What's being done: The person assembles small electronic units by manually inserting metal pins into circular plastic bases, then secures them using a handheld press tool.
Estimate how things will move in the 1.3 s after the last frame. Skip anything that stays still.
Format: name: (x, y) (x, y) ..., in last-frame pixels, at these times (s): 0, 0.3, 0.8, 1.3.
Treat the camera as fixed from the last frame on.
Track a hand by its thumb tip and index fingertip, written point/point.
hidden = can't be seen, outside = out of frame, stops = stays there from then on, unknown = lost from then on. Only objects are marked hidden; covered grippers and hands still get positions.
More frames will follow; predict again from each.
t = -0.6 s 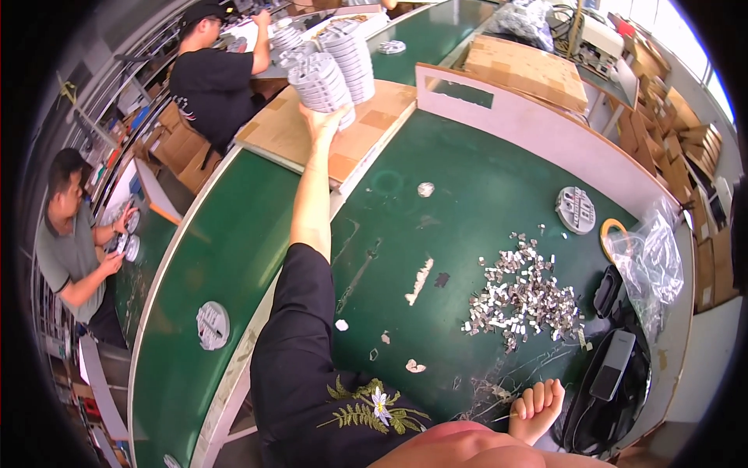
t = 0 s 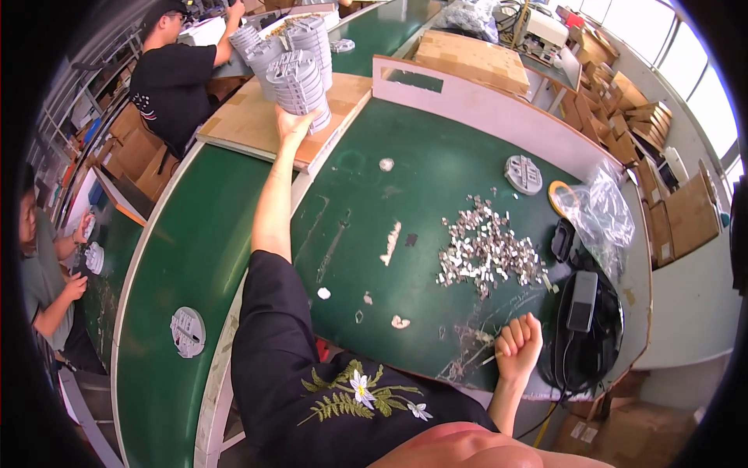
stack of grey round plastic bases: (299, 90) (327, 103) (410, 194) (429, 238)
thin metal tweezers: (489, 359) (490, 344) (552, 390) (643, 449)
left hand: (319, 111)/(285, 102) (344, 134)/(322, 105) (398, 240)/(397, 178) (210, 162)/(240, 96)
right hand: (531, 316)/(530, 339) (538, 304)/(539, 331) (573, 323)/(571, 352) unknown

